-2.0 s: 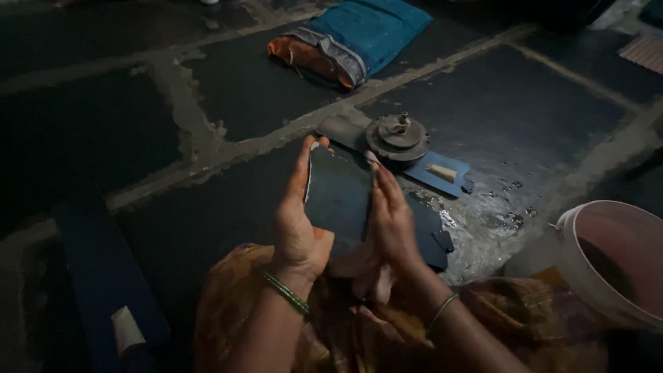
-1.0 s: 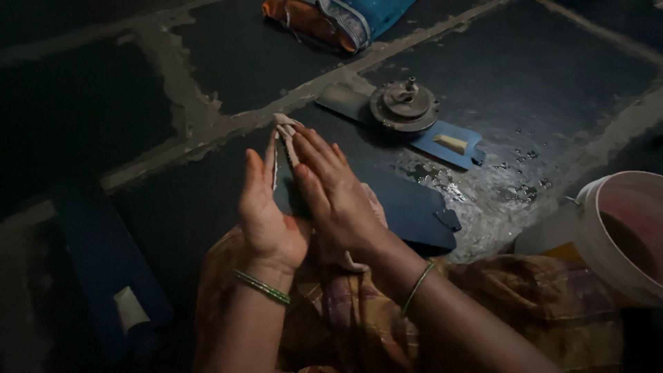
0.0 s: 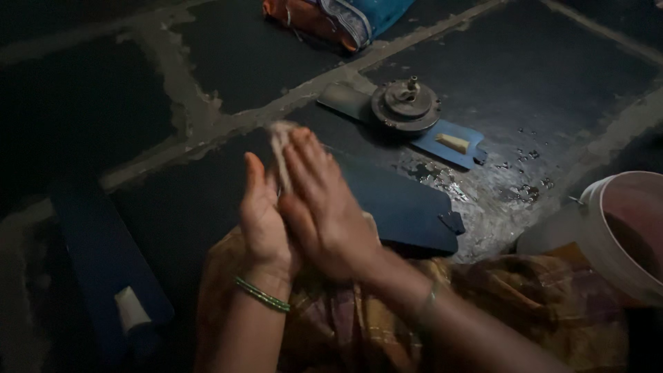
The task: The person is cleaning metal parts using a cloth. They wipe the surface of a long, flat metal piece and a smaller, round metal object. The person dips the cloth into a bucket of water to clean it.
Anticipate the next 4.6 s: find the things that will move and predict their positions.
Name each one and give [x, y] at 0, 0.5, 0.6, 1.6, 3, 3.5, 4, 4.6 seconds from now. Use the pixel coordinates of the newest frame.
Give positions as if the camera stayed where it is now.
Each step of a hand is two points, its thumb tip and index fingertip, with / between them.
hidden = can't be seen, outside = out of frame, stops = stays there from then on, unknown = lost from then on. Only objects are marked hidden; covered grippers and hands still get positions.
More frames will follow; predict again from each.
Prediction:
long blue metal fan blade: [363, 197] [362, 203] [363, 203] [333, 198] [264, 174] [254, 151] [266, 95] [214, 126]
pale pink cleaning cloth: [283, 155] [373, 239] [375, 240] [384, 224] [386, 246] [394, 240] [398, 247] [372, 223]
left hand: [244, 158]/[298, 136] [243, 161]/[282, 140] [244, 163]/[282, 140] [367, 217]/[372, 210] [262, 178]/[282, 163] [268, 161]/[281, 154] [361, 187]/[366, 185] [336, 188]/[343, 185]
right hand: [283, 194]/[285, 137] [383, 180]/[382, 167] [385, 178]/[386, 164] [383, 197]/[384, 179] [399, 207]/[397, 175] [414, 175]/[427, 161] [412, 182]/[408, 174] [365, 208]/[370, 176]

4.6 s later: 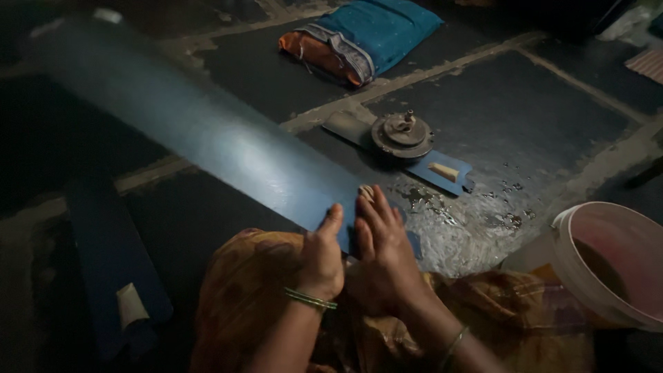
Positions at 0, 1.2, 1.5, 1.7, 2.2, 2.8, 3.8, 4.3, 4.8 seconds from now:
long blue metal fan blade: [228, 140] [196, 144] [202, 153] [199, 145] [201, 133] [228, 110] [222, 123] [203, 149] [189, 162]
pale pink cleaning cloth: [367, 238] [359, 214] [337, 210] [327, 198] [378, 269] [360, 189] [376, 204] [378, 229] [364, 232]
left hand: [335, 204]/[341, 203] [331, 207]/[336, 209] [324, 206]/[335, 204] [314, 196]/[337, 191] [303, 184]/[307, 184] [336, 199]/[346, 196] [325, 202]/[336, 200] [304, 196]/[315, 198] [288, 193]/[290, 194]
right hand: [361, 223]/[367, 195] [369, 224]/[365, 193] [349, 244]/[342, 210] [343, 244]/[331, 208] [384, 233]/[391, 206] [365, 190]/[362, 162] [387, 222]/[375, 193] [382, 257]/[374, 219] [376, 259]/[363, 219]

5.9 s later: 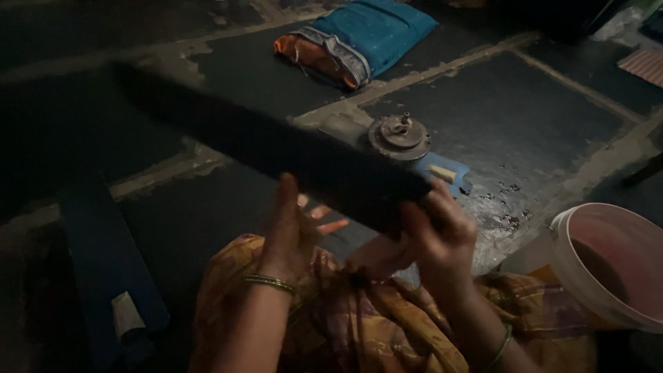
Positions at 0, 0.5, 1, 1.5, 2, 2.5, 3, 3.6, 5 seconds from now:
long blue metal fan blade: [280, 147] [273, 194] [290, 145] [301, 143] [297, 144] [273, 171] [303, 161] [311, 155] [259, 175]
pale pink cleaning cloth: [381, 254] [357, 265] [338, 264] [325, 231] [318, 216] [350, 254] [362, 206] [314, 218] [347, 239]
left hand: [285, 175]/[294, 173] [249, 194]/[308, 187] [274, 190]/[326, 180] [286, 194]/[337, 188] [278, 192]/[327, 187] [253, 196]/[311, 178] [288, 195]/[336, 188] [297, 199]/[347, 193] [245, 194]/[293, 185]
right hand: [405, 204]/[401, 192] [339, 308]/[330, 257] [325, 287]/[309, 275] [334, 257]/[319, 237] [324, 222]/[314, 215] [350, 256]/[341, 257] [370, 179]/[357, 169] [326, 252]/[317, 236] [352, 265]/[346, 252]

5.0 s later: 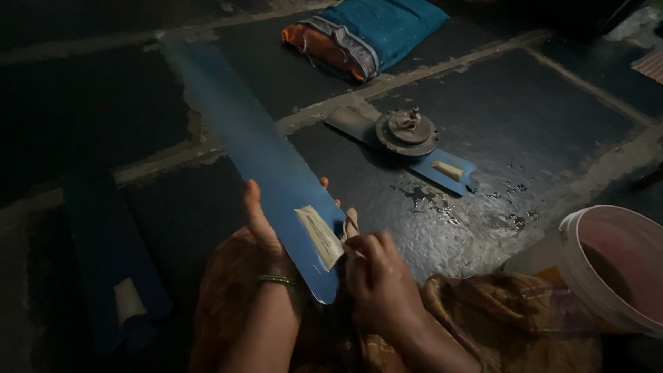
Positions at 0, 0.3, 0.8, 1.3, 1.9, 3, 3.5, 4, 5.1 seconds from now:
long blue metal fan blade: [264, 166] [256, 160] [250, 153] [330, 174] [374, 183] [363, 209] [352, 218] [350, 212] [374, 187]
pale pink cleaning cloth: [351, 233] [328, 264] [326, 263] [422, 221] [309, 215] [339, 219] [331, 226] [326, 220] [396, 164]
left hand: [251, 185]/[298, 177] [245, 186]/[284, 176] [240, 179]/[281, 164] [299, 163]/[349, 170] [327, 197]/[358, 202] [326, 201]/[355, 196] [330, 214]/[353, 204] [339, 224]/[355, 207] [389, 255]/[388, 192]
right hand: [355, 260]/[349, 246] [337, 299]/[326, 285] [344, 294]/[337, 286] [450, 193]/[435, 191] [321, 248]/[306, 222] [331, 312]/[339, 225] [343, 353]/[329, 240] [347, 350]/[316, 240] [381, 227]/[395, 169]

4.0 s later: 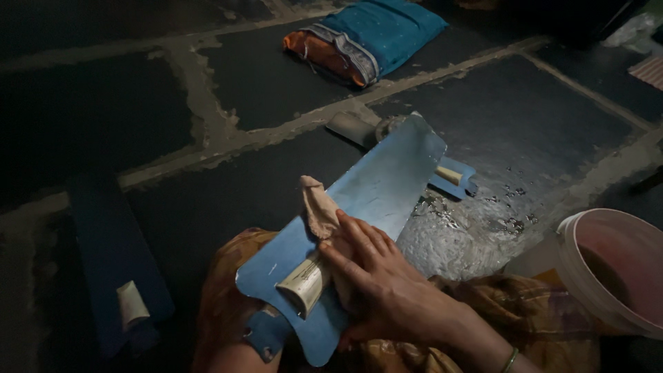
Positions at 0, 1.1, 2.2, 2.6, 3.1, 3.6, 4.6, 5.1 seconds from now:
long blue metal fan blade: [350, 216] [373, 190] [373, 189] [400, 195] [408, 202] [394, 203] [396, 188] [415, 196]
pale pink cleaning cloth: [326, 223] [396, 168] [419, 215] [272, 188] [319, 185] [427, 152] [368, 170] [389, 198]
left hand: [340, 227]/[356, 211] [388, 257]/[388, 195] [273, 156]/[326, 154] [292, 185]/[305, 158] [300, 185]/[346, 175] [294, 175]/[342, 173] [287, 161]/[348, 159] [301, 181]/[352, 172]
right hand: [348, 352]/[317, 243] [381, 230]/[394, 173] [419, 174]/[414, 144] [282, 205]/[263, 165] [354, 199]/[334, 177] [447, 122]/[446, 102] [370, 176]/[364, 163] [318, 191]/[311, 167]

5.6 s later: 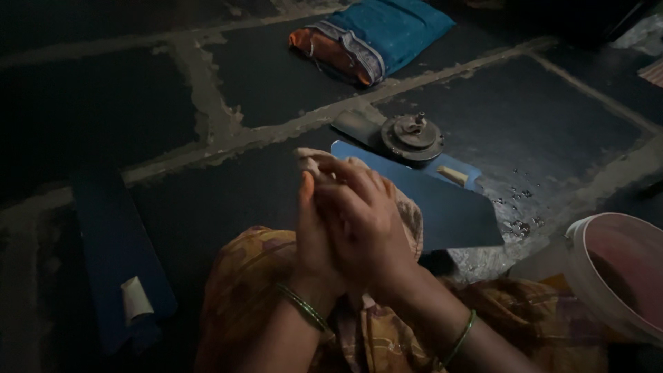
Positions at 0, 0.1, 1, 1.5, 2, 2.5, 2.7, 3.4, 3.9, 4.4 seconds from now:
long blue metal fan blade: [420, 202] [416, 201] [420, 203] [416, 194] [395, 202] [406, 211] [401, 209] [401, 216] [404, 217] [418, 211]
pale pink cleaning cloth: [399, 212] [400, 218] [378, 214] [363, 206] [405, 243] [396, 207] [421, 243] [416, 245] [388, 193] [367, 197]
left hand: [306, 176]/[365, 170] [311, 172]/[369, 170] [303, 171]/[366, 186] [291, 163]/[353, 179] [309, 170]/[358, 167] [312, 174]/[363, 178] [314, 178]/[363, 177] [327, 180]/[372, 181] [325, 175]/[367, 182] [325, 177]/[374, 196]
right hand: [324, 204]/[318, 184] [324, 209]/[319, 188] [358, 236]/[354, 222] [341, 239]/[340, 220] [419, 215]/[415, 207] [395, 202]/[394, 184] [429, 197]/[427, 189] [421, 191]/[420, 177] [387, 196]/[381, 182] [357, 219]/[354, 211]

